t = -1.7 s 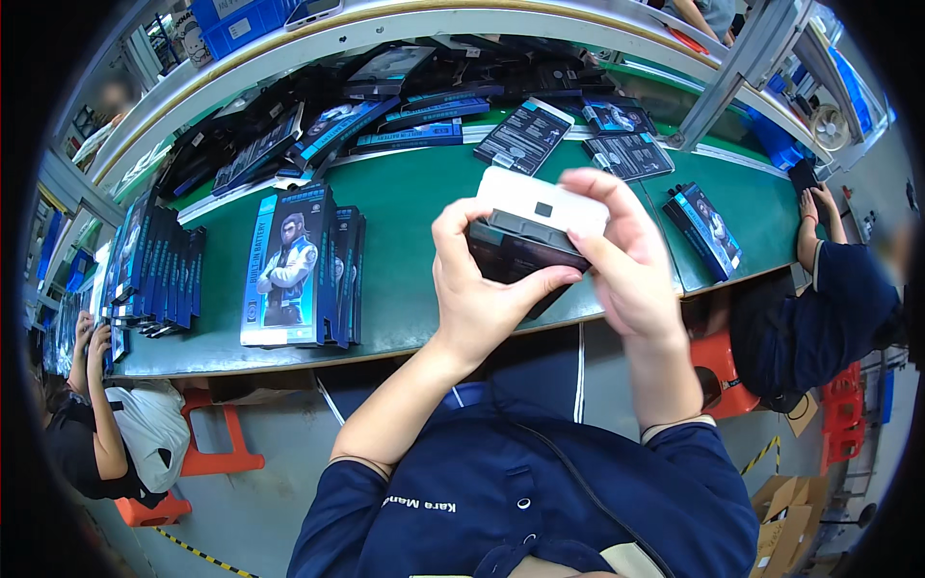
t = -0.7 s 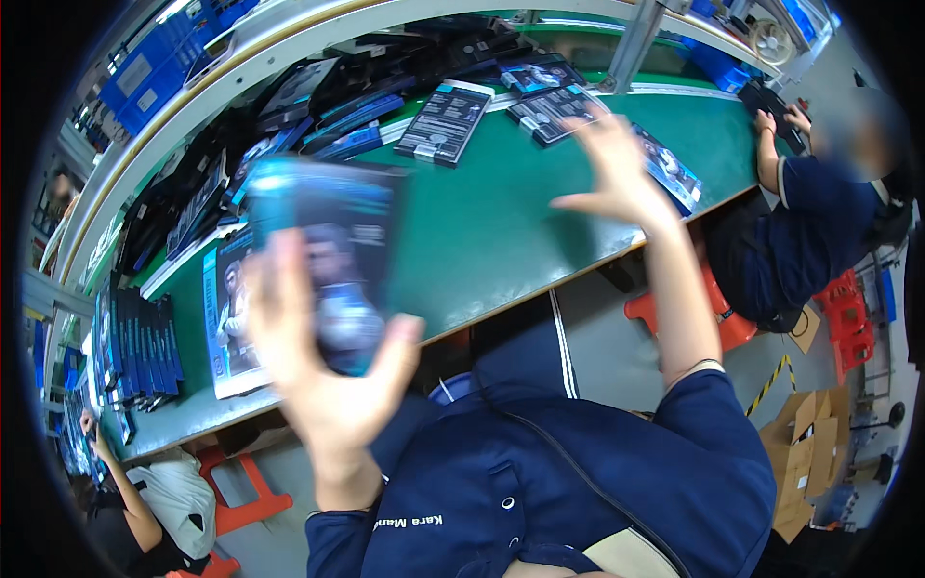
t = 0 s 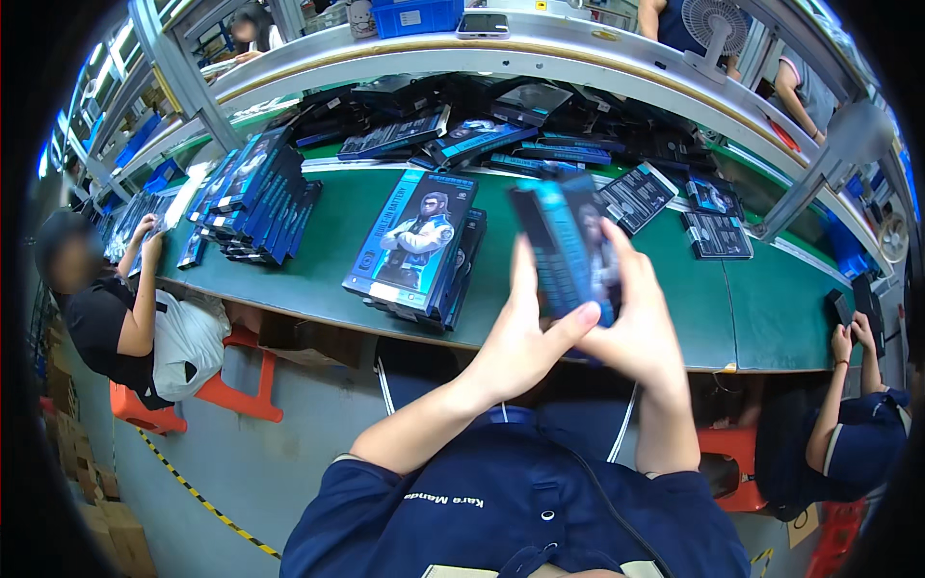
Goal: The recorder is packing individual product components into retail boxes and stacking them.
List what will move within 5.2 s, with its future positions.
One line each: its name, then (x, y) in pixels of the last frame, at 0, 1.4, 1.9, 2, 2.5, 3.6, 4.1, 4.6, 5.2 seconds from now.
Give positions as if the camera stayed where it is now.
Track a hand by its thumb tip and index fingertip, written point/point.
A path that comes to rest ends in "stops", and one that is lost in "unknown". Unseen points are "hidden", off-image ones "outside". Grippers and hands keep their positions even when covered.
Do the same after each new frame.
tall stack of packed retail boxes: (441, 289) (313, 230) (291, 202) (291, 202) (291, 202) (291, 202) (291, 202) hidden hidden
small bunch of packed retail boxes: (568, 253) (294, 176) (265, 170) (265, 170) (265, 170) (265, 170) (265, 170) hidden hidden
left hand: (588, 309)/(528, 225) (340, 287)/(332, 277) (377, 280)/(354, 262) (373, 282)/(350, 264) (361, 277)/(343, 264) (619, 434)/(605, 400) (740, 460)/(773, 460) (578, 418)/(584, 409) (582, 413)/(601, 419)
right hand: (571, 328)/(617, 226) (291, 169)/(338, 196) (309, 178)/(331, 191) (327, 208)/(333, 209) (637, 290)/(640, 272) (718, 328)/(717, 330) (717, 346)/(719, 345) outside outside

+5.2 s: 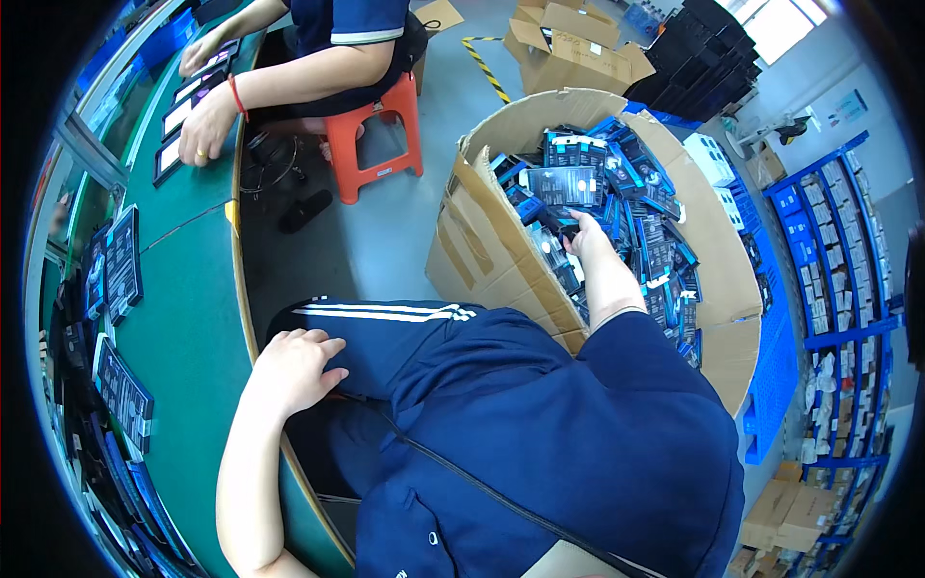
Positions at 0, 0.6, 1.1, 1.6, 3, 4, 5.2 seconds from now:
bunch of empty boxes with open flaps: (556, 228) (608, 170) (311, 263) (113, 419) (129, 469) stops
bunch of empty blue and black boxes: hidden hidden hidden hidden (560, 244) hidden (591, 262)
left hand: (340, 375)/(336, 346) (358, 350)/(349, 298) (324, 343)/(259, 263) (140, 445)/(86, 429) (167, 394)/(146, 378) stops
right hand: (569, 204)/(569, 219) (633, 196)/(605, 178) (407, 310)/(389, 152) (429, 269)/(442, 281) (579, 256)/(574, 244) (547, 301)/(530, 254) (595, 262)/(590, 241)

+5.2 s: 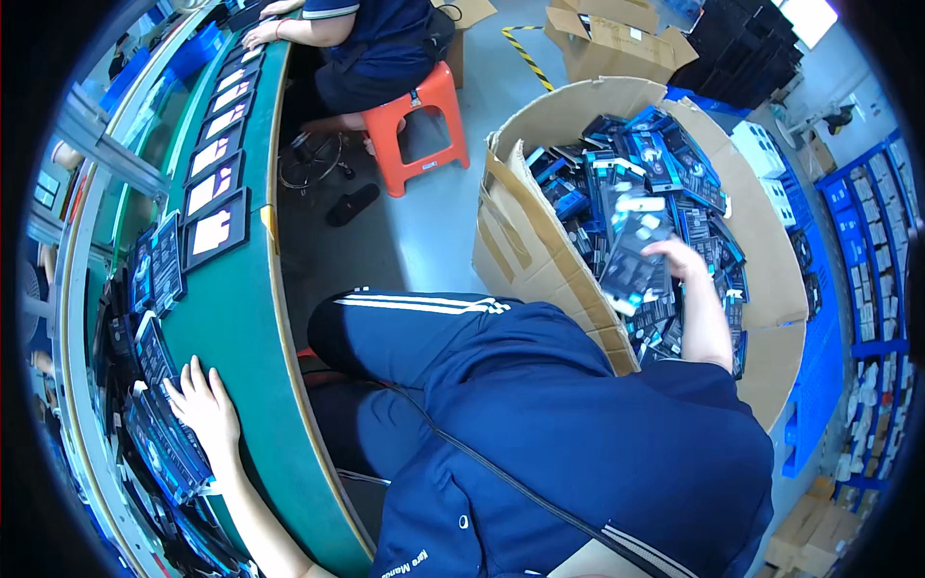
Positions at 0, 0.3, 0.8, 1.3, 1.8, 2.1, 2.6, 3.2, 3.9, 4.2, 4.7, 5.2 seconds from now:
bunch of empty blue and black boxes: (636, 260) (631, 300) (629, 309) hidden hidden hidden hidden hidden (142, 247) (114, 338) (119, 354) (146, 338)
left hand: (210, 372)/(192, 356) (209, 376)/(191, 360) (214, 367)/(194, 354) (224, 363)/(201, 351) (224, 358)/(202, 345) (225, 357)/(202, 345) (224, 357)/(202, 345) (225, 354)/(203, 341) (242, 372)/(219, 362) (263, 386)/(237, 379) (262, 390)/(237, 384) (248, 399)/(218, 399)
right hand: (639, 261)/(636, 238) (624, 302)/(614, 285) (581, 290)/(572, 297) (601, 296)/(591, 305) (564, 296)/(556, 301) (574, 301)/(564, 303) (579, 310)/(568, 306) (602, 295)/(591, 279) (327, 186)/(263, 144) (185, 264)/(156, 276) (147, 277)/(128, 318) (164, 245)/(136, 264)

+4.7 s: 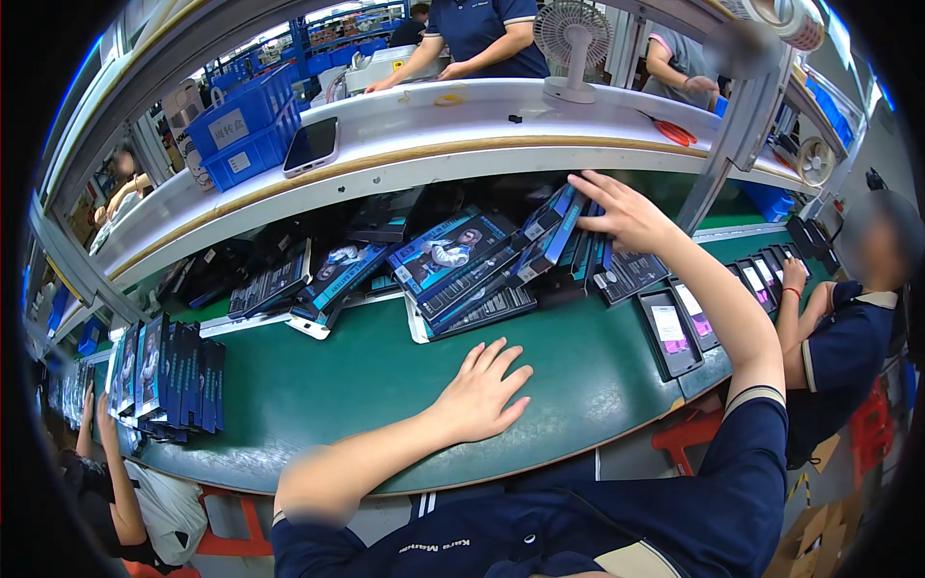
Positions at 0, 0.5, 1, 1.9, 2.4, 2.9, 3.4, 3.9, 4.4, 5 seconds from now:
bunch of empty blue and black boxes: (564, 236) (571, 262) (567, 267) (563, 248) stops
empty blue and black retail box: hidden (581, 306) (585, 314) (582, 307) (582, 307) (582, 307) (614, 283) (690, 247) (654, 362) (626, 279)
left hand: (524, 402)/(527, 370) (515, 386)/(513, 349) (499, 361)/(494, 331) (511, 384)/(513, 364) stops
right hand: (615, 245)/(582, 226) (640, 260)/(622, 224) (610, 267)/(631, 240) (590, 294)/(611, 245) (572, 340)/(593, 250) (582, 318)/(602, 245) (607, 292)/(614, 256) (687, 256)/(698, 239) (710, 388)/(716, 374) (712, 292)/(712, 277)

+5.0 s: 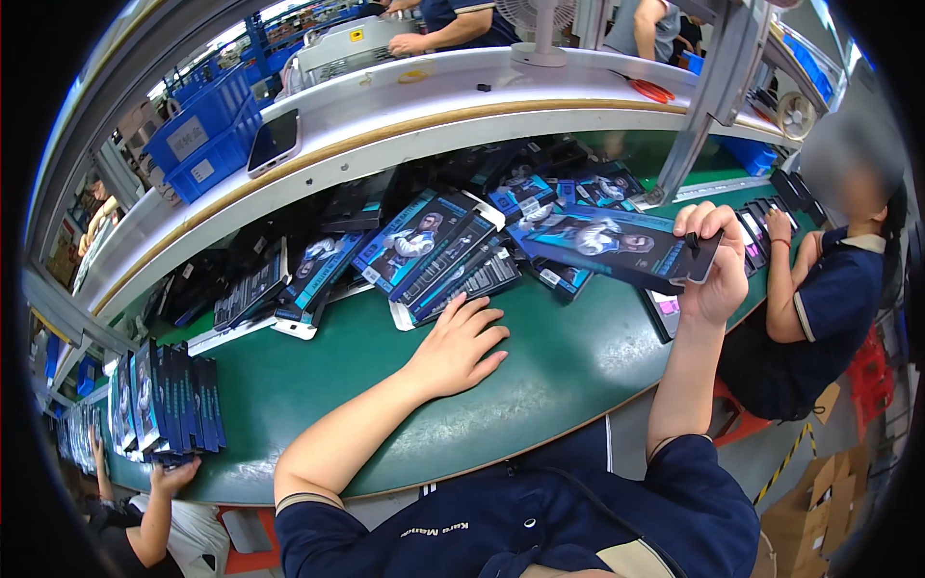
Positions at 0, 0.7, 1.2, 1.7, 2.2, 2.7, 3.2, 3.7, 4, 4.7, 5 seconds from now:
empty blue and black retail box: (614, 246) (480, 361) (482, 357) (482, 350) stops
right hand: (703, 251)/(702, 235) (525, 284)/(511, 286) (523, 283)/(511, 284) (519, 282)/(510, 284) stops

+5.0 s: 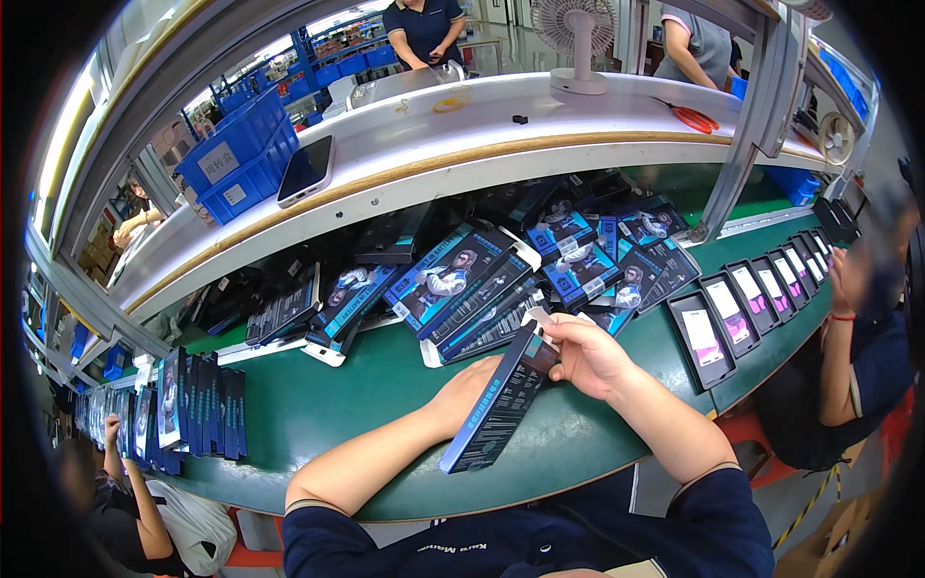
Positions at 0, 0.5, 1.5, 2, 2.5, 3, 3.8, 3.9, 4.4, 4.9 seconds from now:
empty blue and black retail box: (499, 396) (499, 396) (498, 394) (498, 394) (497, 395) (498, 397) (498, 394) (497, 394) (481, 357) (470, 382)
right hand: (549, 323)/(543, 330) (548, 322)/(545, 330) (548, 322)/(546, 331) (548, 322)/(545, 331) (549, 321)/(545, 330) (549, 323)/(543, 330) (546, 326)/(542, 333) (547, 327)/(541, 335) (575, 317)/(556, 313) (551, 335)/(535, 329)

